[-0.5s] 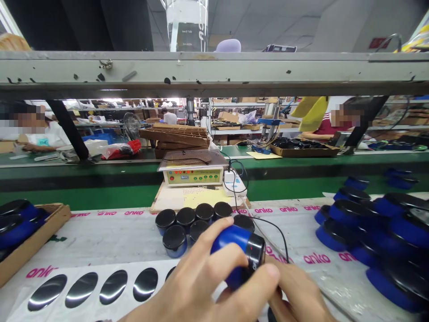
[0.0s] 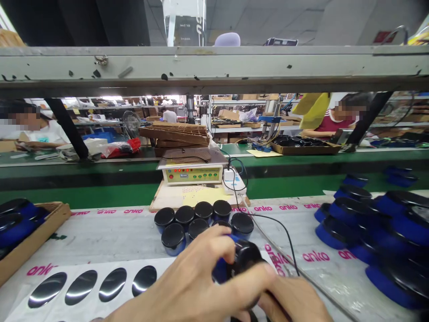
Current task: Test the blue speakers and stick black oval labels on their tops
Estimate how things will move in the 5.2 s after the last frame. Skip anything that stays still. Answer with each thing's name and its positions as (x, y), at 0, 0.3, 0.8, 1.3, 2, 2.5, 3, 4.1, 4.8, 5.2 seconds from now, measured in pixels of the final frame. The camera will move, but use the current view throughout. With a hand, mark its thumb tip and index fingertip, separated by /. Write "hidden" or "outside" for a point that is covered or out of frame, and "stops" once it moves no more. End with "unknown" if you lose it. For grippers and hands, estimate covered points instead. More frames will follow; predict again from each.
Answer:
black test cable: (293, 231) (299, 231) (307, 230) (300, 220) (292, 208) stops
blue speaker with black top: (238, 261) (201, 249) (258, 251) (251, 247) stops
blue speaker with black top: (165, 219) (165, 219) (165, 219) (165, 219) (165, 219) (165, 219) (165, 219) (165, 219) (161, 210) (161, 223)
blue speaker with black top: (185, 216) (185, 216) (185, 216) (185, 216) (185, 216) (187, 214) (165, 193) (92, 221) stops
blue speaker with black top: (204, 211) (204, 211) (204, 211) (204, 211) (204, 211) (204, 203) (199, 207) (191, 213) hidden hidden
left hand: (244, 293)/(264, 269) (215, 265)/(221, 233) (266, 268)/(270, 240) (215, 319)/(225, 293) (179, 254)/(184, 230) (190, 225)/(189, 207) (176, 199)/(169, 178) (107, 216)/(95, 208) (173, 223)/(162, 184) (162, 236)/(165, 201)

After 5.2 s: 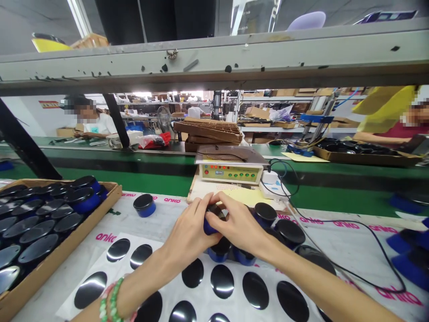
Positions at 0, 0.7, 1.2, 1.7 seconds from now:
blue speaker with black top: (315, 263) (315, 263) (315, 263) (293, 263)
blue speaker with black top: (214, 219) (180, 220) (160, 221) (160, 221)
blue speaker with black top: (219, 250) (219, 250) (223, 214) (225, 212)
blue speaker with black top: (244, 256) (247, 248) (235, 236) (239, 236)
left hand: (212, 232)/(215, 197) (182, 236)/(182, 212) (218, 226)/(225, 202) (254, 257)/(253, 220)
right hand: (211, 216)/(207, 208) (245, 266)/(239, 228) (231, 251)/(227, 217) (282, 259)/(276, 225)

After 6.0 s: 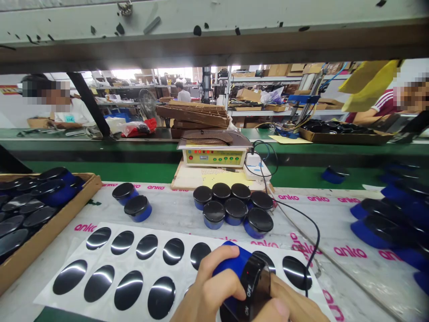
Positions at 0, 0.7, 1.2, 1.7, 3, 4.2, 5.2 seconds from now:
black test cable: hidden hidden (326, 210) (315, 209) (292, 210) hidden (321, 204)
blue speaker with black top: (259, 223) (259, 223) (253, 225) hidden (288, 240) stops
blue speaker with black top: (221, 193) (221, 193) (221, 193) (221, 193) (223, 191) (203, 197) (212, 196)
blue speaker with black top: (214, 214) (214, 214) (214, 214) (217, 215) (231, 233) stops
blue speaker with black top: hidden (229, 286) (193, 216) hidden (191, 221) stops

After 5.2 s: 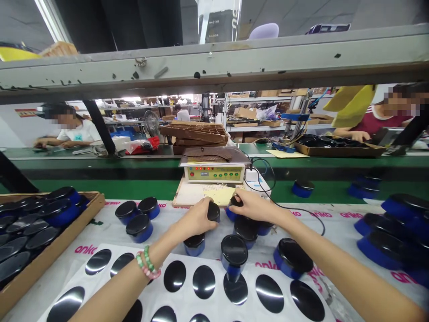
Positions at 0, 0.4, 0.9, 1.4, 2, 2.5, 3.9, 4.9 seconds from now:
black test cable: (318, 220) (268, 240) (245, 250) (291, 237) (327, 227) (330, 223) (358, 210) (300, 229)
blue speaker with black top: (293, 258) (293, 258) (293, 258) (289, 254) (266, 240) (264, 237) hidden hidden
blue speaker with black top: (212, 213) (226, 200) (209, 215) (106, 233) stops
blue speaker with black top: (235, 207) (228, 209) (220, 212) (212, 214) (229, 212) (240, 207) stops
blue speaker with black top: (194, 243) (194, 243) (194, 243) (194, 243) (194, 243) (204, 228) (221, 211) (221, 211)
blue speaker with black top: hidden hidden hidden hidden hidden hidden (265, 237) (244, 238)
left hand: (215, 223)/(214, 204) (239, 220)/(232, 182) (216, 232)/(210, 193) (115, 225)/(104, 215) (231, 220)/(237, 202) (200, 243)/(209, 215) (253, 202)/(272, 206) (269, 275)/(253, 209)
right hand: (230, 207)/(234, 203) (232, 200)/(230, 186) (214, 204)/(223, 201) (293, 252)/(304, 240) (262, 246)/(268, 238) (264, 251)/(272, 238) (272, 219)/(293, 218) (267, 251)/(266, 264)

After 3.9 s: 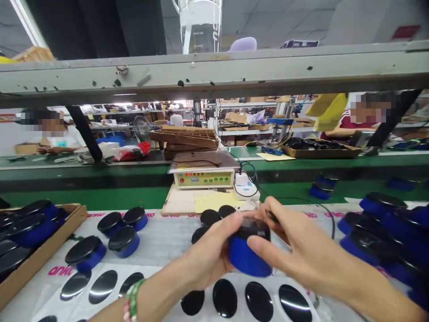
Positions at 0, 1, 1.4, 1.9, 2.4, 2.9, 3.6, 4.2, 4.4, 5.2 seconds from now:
black test cable: (330, 216) (283, 236) (288, 239) (291, 241) (312, 230) (294, 220) (287, 227) (284, 227) (264, 242) hidden
blue speaker with black top: (227, 212) (227, 212) (227, 212) (227, 212) (227, 212) (227, 212) (220, 217) (220, 213) (217, 203) (178, 234)
blue speaker with black top: (209, 218) (209, 218) (209, 218) (209, 218) (209, 218) (209, 218) (206, 223) (196, 216) (200, 222) (200, 224)
blue speaker with black top: (249, 247) (228, 250) (239, 259) (254, 276) (208, 271) (233, 270) stops
left hand: (235, 211)/(256, 213) (252, 288)/(235, 219) (244, 288)/(266, 282) (254, 300)/(266, 309) (210, 284)/(207, 240) (224, 269)/(225, 242) (208, 231)/(206, 208) (207, 226)/(199, 207) (215, 229)/(203, 196) (175, 247)/(171, 204)
right hand: (254, 229)/(275, 225) (252, 261)/(251, 275) (266, 279)/(268, 298) (269, 282)/(253, 276) (275, 301)/(270, 301) (259, 234)/(271, 234) (221, 222)/(232, 220) (219, 212)/(226, 207) (221, 199)/(226, 194) (210, 229)/(216, 213)

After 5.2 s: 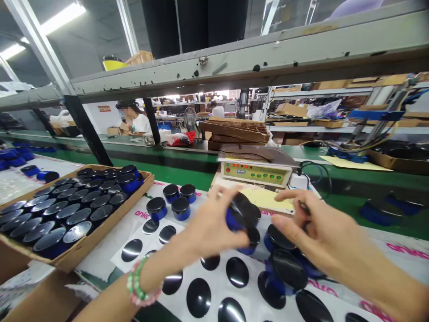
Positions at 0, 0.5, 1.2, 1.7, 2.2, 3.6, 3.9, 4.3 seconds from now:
black test cable: hidden hidden (333, 268) (313, 274) hidden outside (402, 260) (426, 264)
blue speaker with black top: (241, 214) (190, 202) (156, 194) stops
blue speaker with black top: (278, 239) (278, 239) (278, 239) (278, 239) (278, 239) (271, 227) (273, 227) hidden
blue speaker with black top: (252, 213) (251, 215) (251, 205) (255, 217) (206, 208) stops
blue speaker with black top: (287, 271) (287, 271) (287, 271) (287, 271) (287, 271) (287, 271) (293, 279) (299, 247)
blue speaker with black top: hidden hidden hidden hidden (364, 202) (364, 202) (354, 202) (396, 193)
right hand: (283, 218)/(286, 205) (293, 217)/(303, 216) (259, 208)/(256, 194) (257, 212)/(261, 205) (412, 234)/outside (307, 232)/(316, 227) (344, 199)/(355, 204) (387, 191)/(407, 202)

